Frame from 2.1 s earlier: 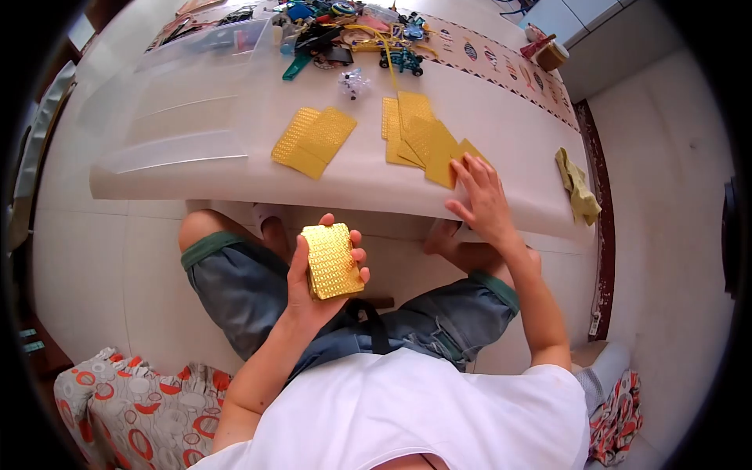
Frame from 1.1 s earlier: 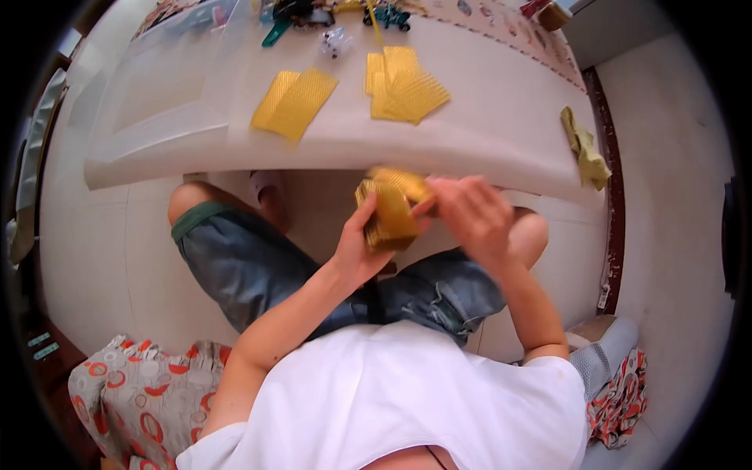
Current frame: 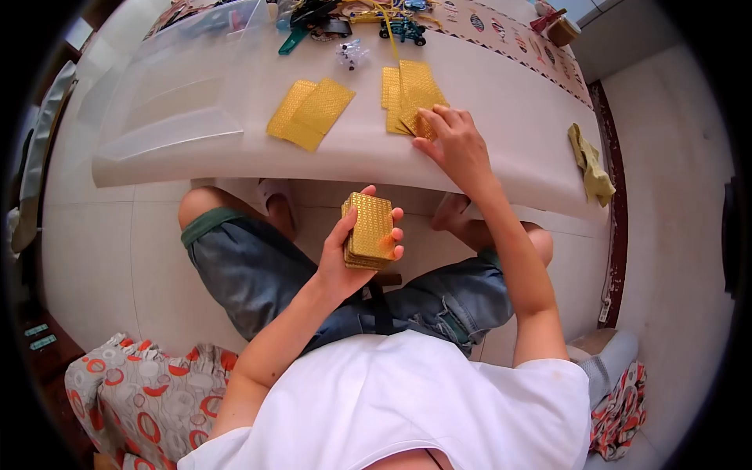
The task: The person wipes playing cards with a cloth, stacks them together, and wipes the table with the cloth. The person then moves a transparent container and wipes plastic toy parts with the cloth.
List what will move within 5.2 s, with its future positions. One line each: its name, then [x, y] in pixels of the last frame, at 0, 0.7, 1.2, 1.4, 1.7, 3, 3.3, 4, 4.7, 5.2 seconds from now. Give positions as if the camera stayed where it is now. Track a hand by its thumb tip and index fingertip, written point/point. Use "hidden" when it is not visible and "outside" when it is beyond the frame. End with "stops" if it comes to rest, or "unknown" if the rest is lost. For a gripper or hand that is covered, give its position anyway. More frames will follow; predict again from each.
deck of gold playing cards: [369, 230] [364, 225] [364, 224] [361, 233] [367, 228] [369, 243] [370, 253] [364, 235] [372, 215] [356, 213]
left hand: [350, 207]/[374, 190] [331, 197]/[361, 180] [338, 198]/[362, 181] [330, 202]/[358, 187] [346, 199]/[371, 185] [353, 224]/[388, 206] [348, 212]/[383, 189] [339, 201]/[373, 187] [350, 178]/[396, 170] [324, 190]/[352, 166]
right hand: [420, 141]/[428, 113] [412, 150]/[413, 122] [412, 147]/[419, 128] [409, 121]/[412, 87] [437, 168]/[432, 144] [369, 284]/[370, 235] [372, 285]/[369, 248] [426, 175]/[422, 157] [402, 234]/[388, 227] [376, 203]/[386, 158]

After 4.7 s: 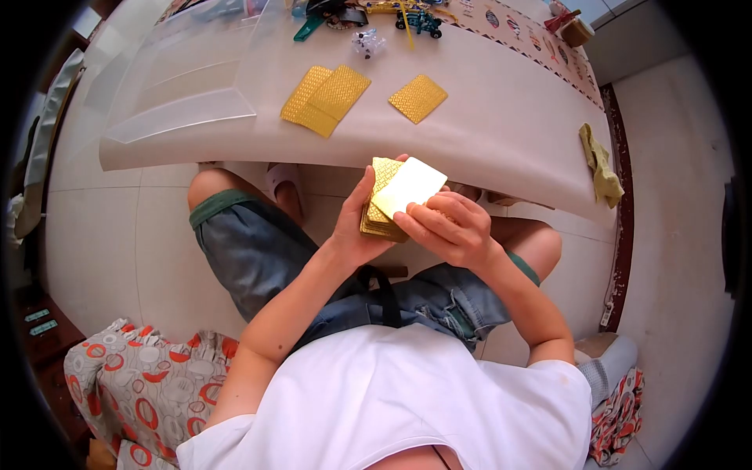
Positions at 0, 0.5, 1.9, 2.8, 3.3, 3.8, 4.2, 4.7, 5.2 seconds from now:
deck of gold playing cards: [385, 202] [370, 199] [318, 212] [284, 218] [316, 196] [316, 211] [320, 213] [332, 229] [309, 216]
gold playing card: [340, 93] [340, 93] [340, 93] [330, 94] [349, 190] hidden hidden hidden hidden
left hand: [366, 163]/[411, 159] [338, 174]/[367, 152] [291, 193]/[325, 175] [252, 195]/[276, 180] [282, 169]/[320, 147] [279, 179]/[320, 156] [291, 190]/[320, 169] [290, 184]/[341, 166] [283, 193]/[308, 176]
right hand: [415, 222]/[403, 214] [391, 189]/[403, 145] [333, 251]/[318, 203] [311, 153]/[300, 123] [340, 211]/[319, 204] [330, 256]/[313, 200] [334, 258]/[328, 203] [341, 260]/[330, 227] [335, 141]/[339, 79]

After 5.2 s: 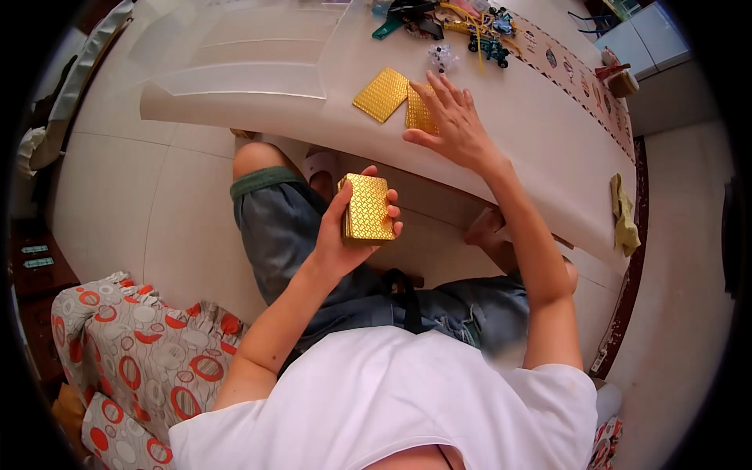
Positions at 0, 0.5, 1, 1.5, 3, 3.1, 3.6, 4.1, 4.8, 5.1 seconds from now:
deck of gold playing cards: [368, 209] [377, 204] [334, 195] [326, 171] [336, 197] [340, 192] [392, 211] [376, 264] [346, 256] [351, 259]
yellow-green cloth: [623, 217] [623, 217] [623, 217] [623, 217] [623, 217] [623, 217] [623, 217] [575, 173] [327, 113] [412, 128]
gold playing card: [382, 95] [382, 95] [382, 95] [382, 95] [376, 126] [387, 135] hidden hidden hidden hidden
left hand: [347, 181]/[373, 170] [348, 176]/[394, 174] [312, 183]/[337, 165] [313, 153]/[334, 136] [315, 197]/[337, 151] [317, 192]/[341, 148] [378, 206]/[395, 173] [356, 258]/[392, 220] [335, 238]/[364, 222] [337, 242]/[367, 221]
right hand: [401, 143]/[417, 85] [373, 245]/[380, 180] [334, 230]/[334, 155] [336, 165]/[332, 137] [380, 143]/[368, 108] [395, 142]/[378, 119] [410, 287]/[411, 216] [580, 189]/[581, 175] [295, 130]/[283, 105] [393, 136]/[381, 111]

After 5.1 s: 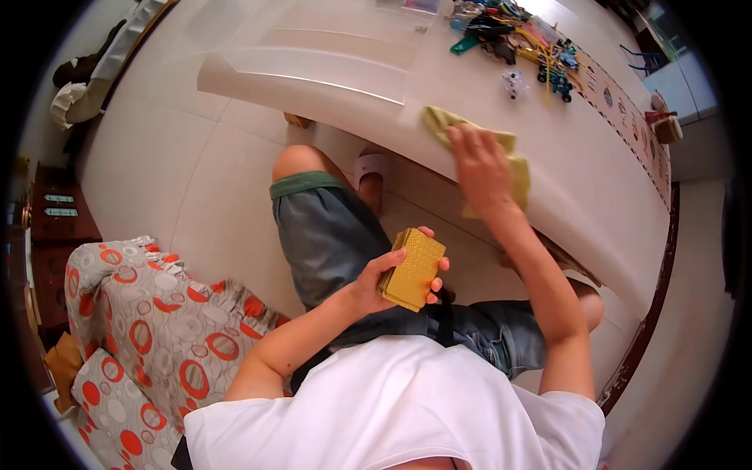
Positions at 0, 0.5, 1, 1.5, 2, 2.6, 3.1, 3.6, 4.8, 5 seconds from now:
deck of gold playing cards: [412, 269] [453, 280] [413, 266] [411, 270] [502, 220] [554, 161] [586, 201] [570, 236] [635, 279] [669, 225]
yellow-green cloth: [484, 150] [534, 194] [412, 132] [518, 202] [645, 244] stops
left hand: [403, 250]/[431, 234] [455, 264]/[479, 247] [400, 248]/[434, 227] [404, 253]/[433, 231] [494, 186]/[510, 186] [551, 138]/[555, 133] [587, 192]/[585, 169] [579, 217]/[582, 226] [627, 287]/[613, 282] [609, 272]/[600, 273]
right hand: [463, 154]/[456, 128] [511, 190]/[509, 168] [386, 127]/[378, 105] [516, 213]/[497, 199] [520, 280]/[559, 225] [552, 174]/[567, 152] [593, 214]/[601, 198] [559, 285]/[597, 255] [623, 284]/[669, 262] [661, 224]/[683, 212]

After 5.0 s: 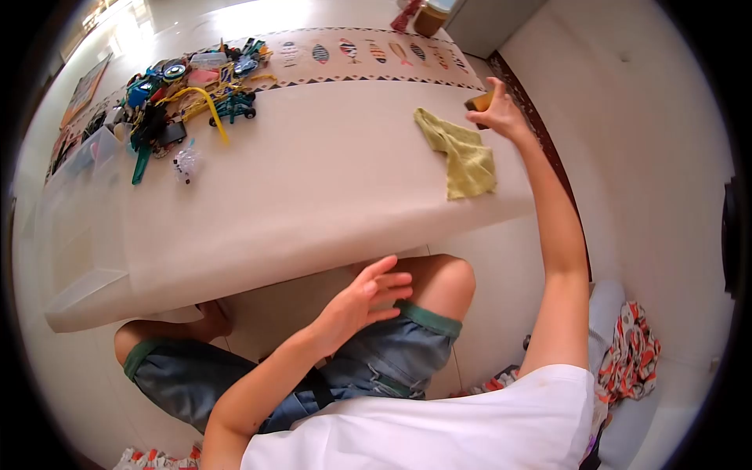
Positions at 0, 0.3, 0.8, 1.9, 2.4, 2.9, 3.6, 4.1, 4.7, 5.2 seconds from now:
deck of gold playing cards: [482, 108] [463, 106] stops
transparent plastic container: [82, 223] [82, 223] [82, 223] [82, 223] [82, 223] [82, 223] [82, 223] [82, 223] [82, 250] [83, 256]
left hand: [375, 279]/[397, 259] [320, 276]/[349, 265] [322, 296]/[348, 282] [314, 286]/[327, 284] [332, 267]/[336, 268] [275, 334]/[281, 312] [272, 326]/[269, 310] [209, 307]/[207, 291] [94, 327]/[80, 305] [90, 351]/[83, 338]
right hand: [468, 117]/[490, 80] [451, 113]/[469, 82] [420, 131]/[417, 112] [338, 297]/[327, 267] [350, 338]/[338, 333] [347, 330]/[334, 325] [335, 321]/[321, 316] [449, 173]/[454, 156] [169, 137]/[162, 115] [77, 167]/[81, 143]

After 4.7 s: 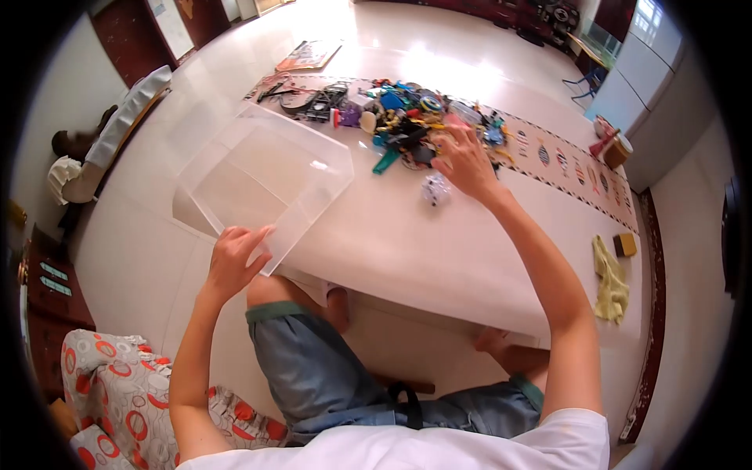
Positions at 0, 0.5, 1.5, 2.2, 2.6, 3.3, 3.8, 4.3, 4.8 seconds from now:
transparent plastic container: [264, 182] [258, 185] [260, 183] [264, 191] [261, 183] [261, 197] [263, 189] stops
pile of plastic toy parts: [421, 122] [421, 122] [486, 181] [486, 186] [496, 196] [474, 197] stops
left hand: [267, 252]/[271, 227] [236, 264]/[239, 250] [233, 257]/[238, 249] [234, 257]/[236, 253] [235, 254]/[236, 250] [235, 259]/[235, 258] [240, 257]/[242, 252] stops
right hand: [434, 160]/[436, 140] [305, 115]/[312, 99] [418, 142]/[420, 129] [423, 109]/[435, 96] [450, 144]/[460, 128] [451, 85]/[465, 89] [419, 92]/[426, 85] [362, 108]/[365, 102] [314, 154]/[302, 149]

